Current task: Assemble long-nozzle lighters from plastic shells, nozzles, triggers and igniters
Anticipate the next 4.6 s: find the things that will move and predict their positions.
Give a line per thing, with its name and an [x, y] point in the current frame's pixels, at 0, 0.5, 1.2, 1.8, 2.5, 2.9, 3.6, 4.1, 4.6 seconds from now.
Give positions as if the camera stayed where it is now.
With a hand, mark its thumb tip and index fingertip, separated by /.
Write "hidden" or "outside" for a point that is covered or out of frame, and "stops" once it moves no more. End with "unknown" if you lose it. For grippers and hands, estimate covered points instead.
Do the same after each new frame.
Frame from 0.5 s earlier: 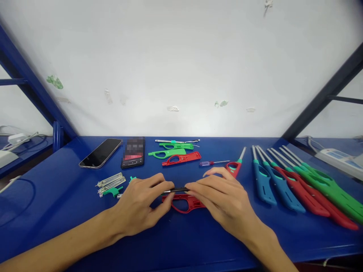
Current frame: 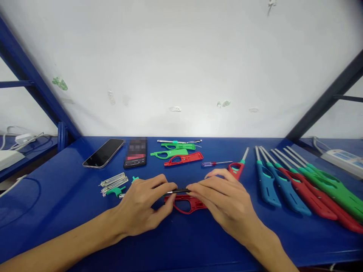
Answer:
right hand: [196, 190]/[188, 190] [194, 191]/[187, 189] [189, 195]/[184, 195] [190, 195]/[180, 184] [195, 196]/[175, 184] [192, 194]/[187, 181] [193, 191]/[187, 192] stops

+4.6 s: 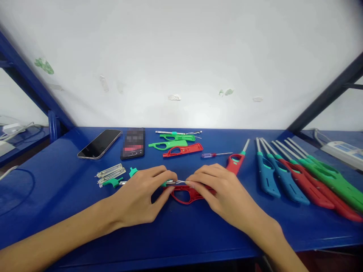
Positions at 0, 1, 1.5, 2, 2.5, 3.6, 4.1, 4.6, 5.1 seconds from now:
metal nozzle with green collar and wired igniter: [166, 183] [168, 183] [170, 183] [164, 182] [164, 183] [159, 185] [161, 187] [160, 187] [159, 192]
left hand: [170, 184]/[179, 183] [171, 185]/[180, 185] [169, 183]/[181, 183] [171, 184]/[178, 184] [170, 184]/[179, 178] [164, 187]/[172, 188] [165, 188]/[175, 187] [164, 187]/[175, 188] [164, 191]/[175, 192]
right hand: [191, 182]/[186, 186] [190, 184]/[186, 186] [190, 184]/[187, 186] [189, 184]/[187, 187] [190, 185]/[188, 188] [189, 192]/[182, 191] [189, 192]/[181, 192] [189, 193]/[183, 193] [188, 194]/[182, 195]

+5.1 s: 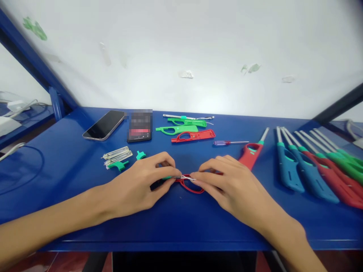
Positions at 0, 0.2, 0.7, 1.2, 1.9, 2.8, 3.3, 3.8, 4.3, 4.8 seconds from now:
metal nozzle with green collar and wired igniter: [168, 178] [167, 180] [167, 175] [166, 174] [167, 171] stops
right hand: [199, 181]/[192, 183] [199, 182]/[190, 184] [198, 183]/[191, 182] [195, 186]/[191, 181] [196, 184]/[190, 179] [207, 184]/[204, 179] [207, 180]/[205, 183] [206, 178]/[206, 186] [210, 172]/[210, 176] [214, 187]/[213, 187]

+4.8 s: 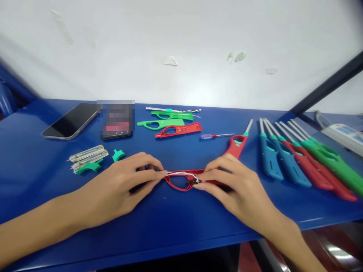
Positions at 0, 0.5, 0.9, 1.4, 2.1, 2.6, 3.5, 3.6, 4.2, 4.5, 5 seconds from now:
red lighter shell half: [191, 179] [190, 179] [189, 183] [187, 192] stops
metal nozzle with green collar and wired igniter: [149, 170] [148, 170] [147, 174] [149, 179] stops
left hand: [157, 179]/[166, 179] [158, 177]/[167, 180] [159, 179]/[168, 176] [168, 185]/[176, 187] [166, 183]/[173, 184] [168, 184]/[174, 184] [168, 184]/[171, 183] [167, 184]/[171, 184] [163, 184]/[172, 185] stops
right hand: [199, 184]/[199, 184] [202, 184]/[196, 183] [199, 191]/[190, 186] [195, 204]/[186, 197] [195, 203]/[187, 198] [195, 203]/[186, 196] [198, 200]/[189, 193] stops

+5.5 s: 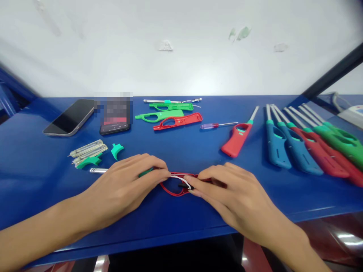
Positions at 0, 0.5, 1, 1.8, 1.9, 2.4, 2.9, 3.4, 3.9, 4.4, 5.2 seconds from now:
left hand: [159, 174]/[171, 175] [159, 175]/[171, 176] [159, 175]/[170, 176] [158, 176]/[171, 176] [158, 175]/[171, 176] [157, 174]/[171, 175] [164, 187]/[173, 179] stops
right hand: [197, 191]/[185, 184] [198, 190]/[185, 184] [196, 192]/[184, 183] [199, 191]/[194, 190] [200, 191]/[193, 190] [200, 190]/[189, 185] [198, 191]/[189, 179] [201, 188]/[184, 180] [206, 187]/[184, 183] [201, 188]/[185, 181] [202, 191]/[188, 181]

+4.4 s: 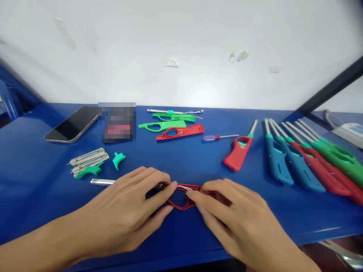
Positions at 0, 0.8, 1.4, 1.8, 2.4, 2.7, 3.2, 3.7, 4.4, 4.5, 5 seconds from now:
red lighter shell half: [189, 194] [189, 196] [189, 195] [189, 194] [190, 193] [191, 193] [192, 193] [192, 192] [189, 204] stops
left hand: [168, 201]/[177, 194] [167, 201]/[179, 191] [169, 201]/[178, 191] [167, 201]/[177, 191] [168, 202]/[178, 190] [169, 201]/[181, 189] [167, 198]/[178, 191] [165, 200]/[178, 189] [162, 204]/[182, 196] [163, 205]/[183, 198] [163, 207]/[187, 200]
right hand: [205, 204]/[188, 195] [206, 207]/[191, 196] [203, 209]/[189, 197] [202, 207]/[187, 194] [204, 198]/[190, 194] [203, 198]/[191, 193] [204, 197]/[191, 192] [204, 193]/[192, 194] [201, 210]/[190, 208] stops

